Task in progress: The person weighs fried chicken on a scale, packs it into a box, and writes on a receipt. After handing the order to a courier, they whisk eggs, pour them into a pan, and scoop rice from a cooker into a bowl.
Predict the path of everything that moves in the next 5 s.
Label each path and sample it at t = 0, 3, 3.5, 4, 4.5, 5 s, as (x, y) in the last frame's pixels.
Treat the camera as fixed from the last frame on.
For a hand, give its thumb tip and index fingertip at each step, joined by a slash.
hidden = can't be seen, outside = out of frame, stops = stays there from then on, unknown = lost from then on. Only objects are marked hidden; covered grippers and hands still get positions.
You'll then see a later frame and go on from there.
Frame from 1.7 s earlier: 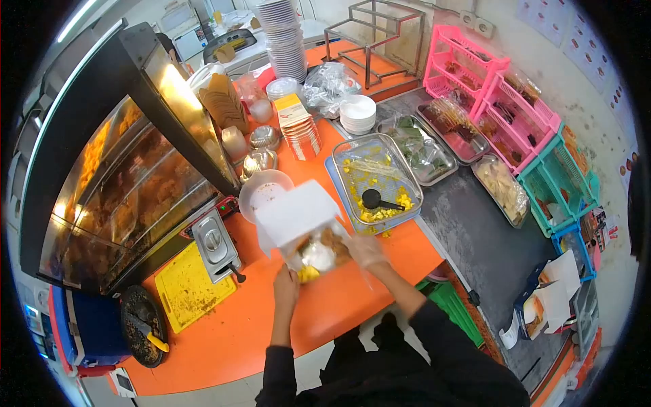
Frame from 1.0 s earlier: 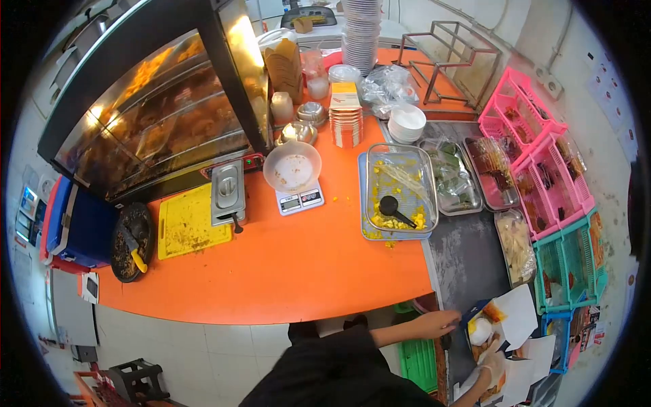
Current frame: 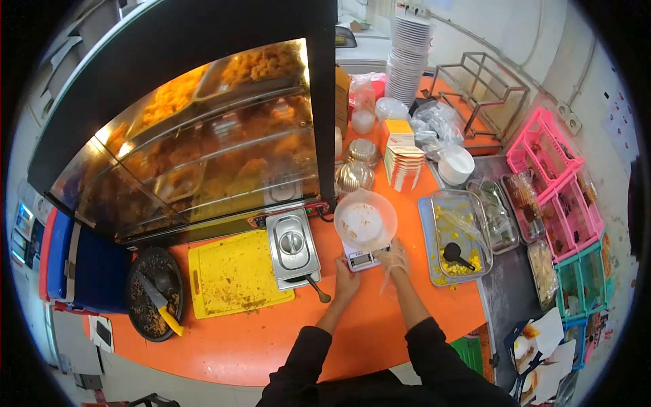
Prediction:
translucent plastic bowl: (365, 219) (380, 256) stops
white digital kitchen scale: (365, 247) (381, 283) stops
handful of fried chicken bits: hidden hidden hidden (187, 107) (384, 257) (379, 260)

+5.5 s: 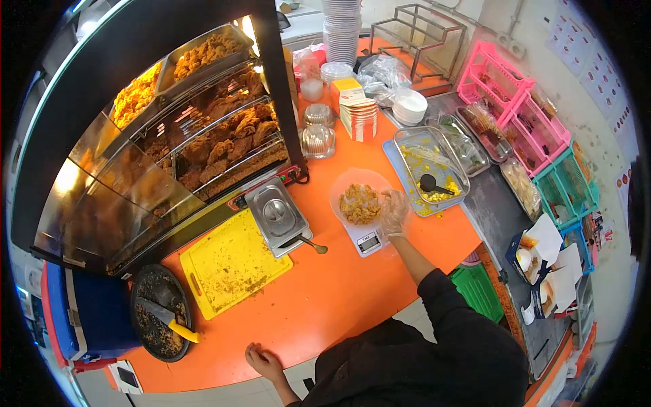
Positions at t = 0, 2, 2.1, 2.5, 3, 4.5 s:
handful of fried chicken bits: hidden hidden hidden (139, 114) (351, 185) (186, 114)

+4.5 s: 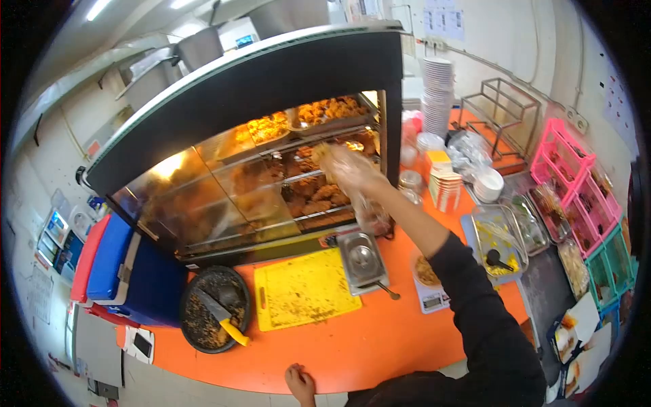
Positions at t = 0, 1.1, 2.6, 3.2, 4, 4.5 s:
translucent plastic bowl: (427, 268) (427, 268) (427, 268) (427, 268) (446, 280) (378, 340)
sliding glass door of the food warmer: (244, 193) hidden (317, 187) stops
handful of fried chicken bits: (426, 271) (426, 271) (426, 271) (434, 276) (444, 283) (376, 340)
small green, white and orange clamshell box: hidden hidden (443, 176) (484, 229) (382, 349) (350, 357)

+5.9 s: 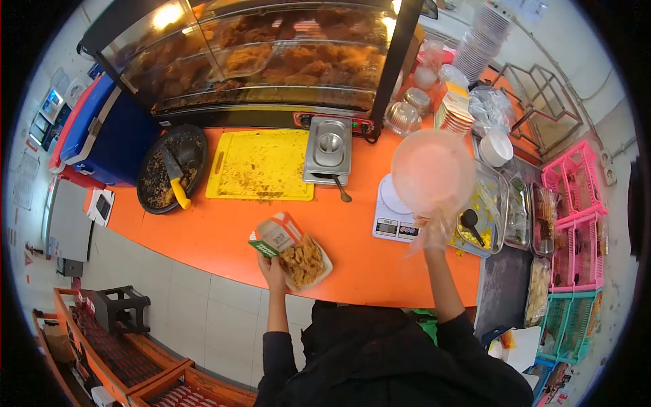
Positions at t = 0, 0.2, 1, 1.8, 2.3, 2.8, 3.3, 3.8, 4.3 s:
translucent plastic bowl: (433, 173) (405, 179) stops
handful of fried chicken bits: (303, 260) (322, 271) (413, 274) (416, 265) (416, 265) (416, 265) (418, 270) (498, 311) (503, 319)
small green, white and orange clamshell box: (294, 252) (314, 261) (418, 246) (419, 250) (419, 250) (419, 250) (420, 252) (506, 304) (510, 312)
yellow-handled knife: (174, 176) (174, 176) (174, 176) (172, 174) (229, 174) (265, 184) stops
left hand: (275, 254)/(268, 242) (298, 255)/(298, 245) (393, 286)/(399, 254) (112, 264)/(107, 272) (202, 184)/(188, 166) (262, 225)/(260, 209) (397, 267)/(401, 253) (497, 297)/(500, 289) (489, 333)/(495, 322)
right hand: (435, 205)/(440, 199) (419, 198)/(423, 199) (496, 199)/(533, 180) (173, 206)/(171, 190) (230, 223)/(236, 207) (294, 238)/(299, 225) (432, 288)/(429, 286) (488, 368)/(490, 363) outside

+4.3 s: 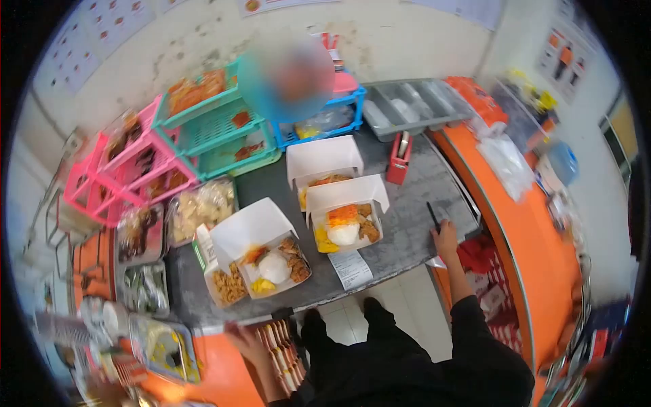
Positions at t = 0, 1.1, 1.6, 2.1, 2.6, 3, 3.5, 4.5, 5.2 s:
black pen: (433, 217) hidden hidden (438, 338) (382, 243) (383, 223) (405, 246) (380, 257) (376, 260)
white paper receipt: (350, 268) (350, 268) (350, 268) (350, 268) (355, 274) (362, 265) (366, 252) hidden (360, 247)
right hand: (436, 230)/(441, 223) outside outside/(412, 404) (434, 349)/(432, 348) (373, 233)/(371, 235) (375, 218)/(370, 220) (403, 232)/(383, 240) (365, 242)/(370, 249) (359, 247)/(365, 253)

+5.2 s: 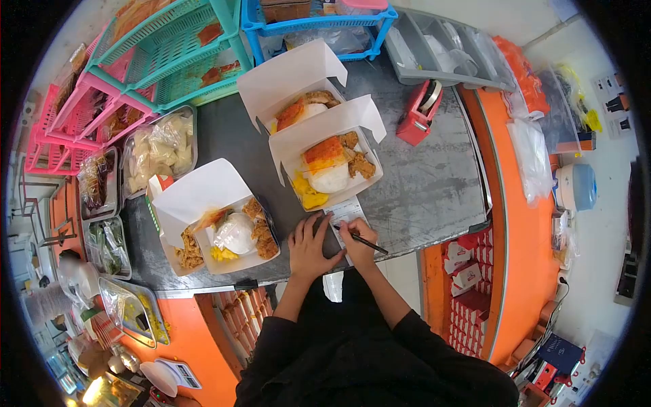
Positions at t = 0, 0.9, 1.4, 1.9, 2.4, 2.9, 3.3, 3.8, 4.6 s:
black pen: (363, 240) (368, 242) (376, 248) (387, 243) (417, 210) (418, 204) stops
white paper receipt: (347, 224) (349, 224) (350, 225) (351, 228) (354, 243) stops
orange-lidded Mang Katsu meal box: (332, 158) (332, 158) (332, 158) (332, 158) (332, 158) (333, 173) (338, 175) (344, 188) (340, 182)
left hand: (342, 252)/(329, 216) (345, 251)/(329, 216) (344, 251)/(330, 215) (344, 250)/(330, 215) (330, 229)/(303, 206) (292, 188)/(285, 185) (301, 196)/(294, 171) (311, 215)/(296, 185) (331, 217)/(330, 193)
right hand: (345, 222)/(352, 231) (354, 223)/(358, 234) (355, 231)/(361, 240) (373, 222)/(376, 232) (408, 196)/(421, 184) (385, 160)/(382, 145) (387, 159)/(380, 145) (386, 187)/(386, 166) (379, 201)/(366, 186)

